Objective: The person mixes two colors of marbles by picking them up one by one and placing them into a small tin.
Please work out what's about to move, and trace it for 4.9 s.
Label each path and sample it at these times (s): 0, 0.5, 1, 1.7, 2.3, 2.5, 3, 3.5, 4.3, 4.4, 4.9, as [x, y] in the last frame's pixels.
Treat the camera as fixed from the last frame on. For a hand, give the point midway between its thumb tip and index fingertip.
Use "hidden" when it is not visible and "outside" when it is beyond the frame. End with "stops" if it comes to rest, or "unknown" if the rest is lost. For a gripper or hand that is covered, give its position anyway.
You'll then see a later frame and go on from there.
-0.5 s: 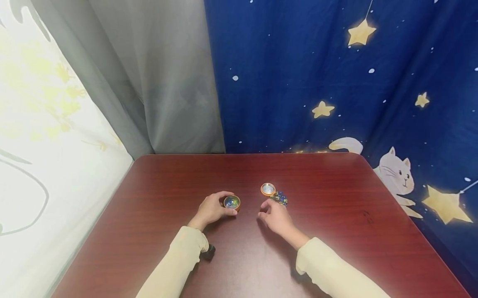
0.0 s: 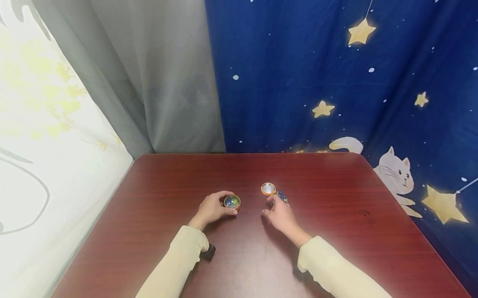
blue glass marble: hidden hidden hidden [269, 206] [268, 207] [267, 207] [262, 208] [257, 211] [247, 210] [246, 210] [240, 208]
right hand: [261, 207] [265, 202] [264, 202] [261, 206] [262, 209] [262, 210] [257, 211] [253, 213] [242, 212] [240, 212] [236, 210]

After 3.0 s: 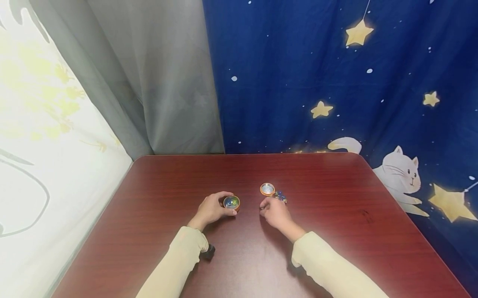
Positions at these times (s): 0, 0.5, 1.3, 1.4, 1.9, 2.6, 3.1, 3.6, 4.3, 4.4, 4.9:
blue glass marble: [261, 209] [256, 211] [246, 211] [245, 210] [239, 208] [236, 208] [235, 208] hidden hidden hidden hidden
right hand: [257, 212] [252, 214] [241, 213] [240, 213] [235, 210] [231, 209] [230, 209] [231, 210] [237, 213] stops

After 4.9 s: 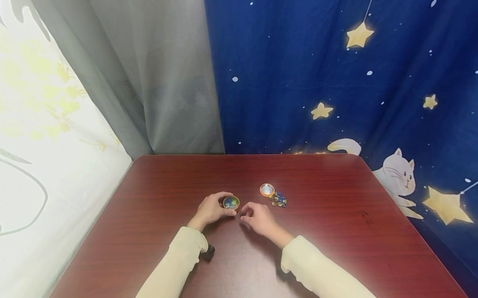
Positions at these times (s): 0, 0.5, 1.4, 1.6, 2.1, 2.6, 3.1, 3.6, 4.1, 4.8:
right hand: [237, 216] [241, 216] [254, 209] [256, 207] [262, 208] [264, 207] [264, 209] stops

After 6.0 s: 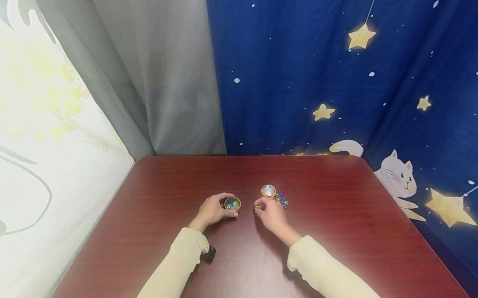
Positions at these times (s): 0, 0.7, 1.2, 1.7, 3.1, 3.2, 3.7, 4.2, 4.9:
yellow-green glass marble: [257, 208] [249, 208] [242, 208] [238, 207] hidden hidden hidden hidden hidden
right hand: [251, 209] [244, 209] [237, 210] [233, 208] [236, 211] [239, 211] [246, 213] [254, 211] [269, 208]

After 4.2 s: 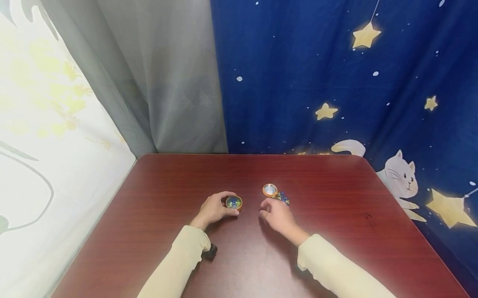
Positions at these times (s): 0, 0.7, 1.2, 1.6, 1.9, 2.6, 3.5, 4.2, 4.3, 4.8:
yellow-green glass marble: [283, 205] [283, 205] [283, 205] [283, 205] [283, 205] [280, 207] [276, 209] [272, 208] [270, 208] [265, 207]
right hand: [256, 211] [272, 208] [277, 208] [279, 207] [278, 208] [275, 209] [273, 212] [267, 210] [266, 210] [260, 211]

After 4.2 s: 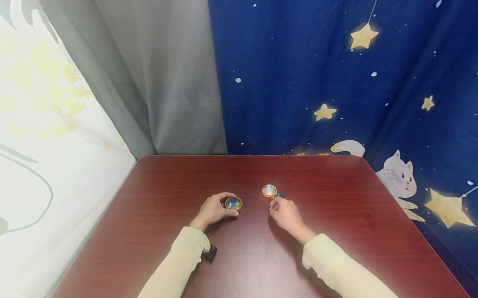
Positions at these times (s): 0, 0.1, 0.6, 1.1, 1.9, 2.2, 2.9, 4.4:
yellow-green glass marble: [271, 209] [270, 209] [264, 208] [256, 208] [244, 206] [241, 205] [239, 205] hidden
right hand: [266, 211] [265, 211] [259, 212] [251, 211] [240, 209] [237, 208] [234, 207] [240, 207]

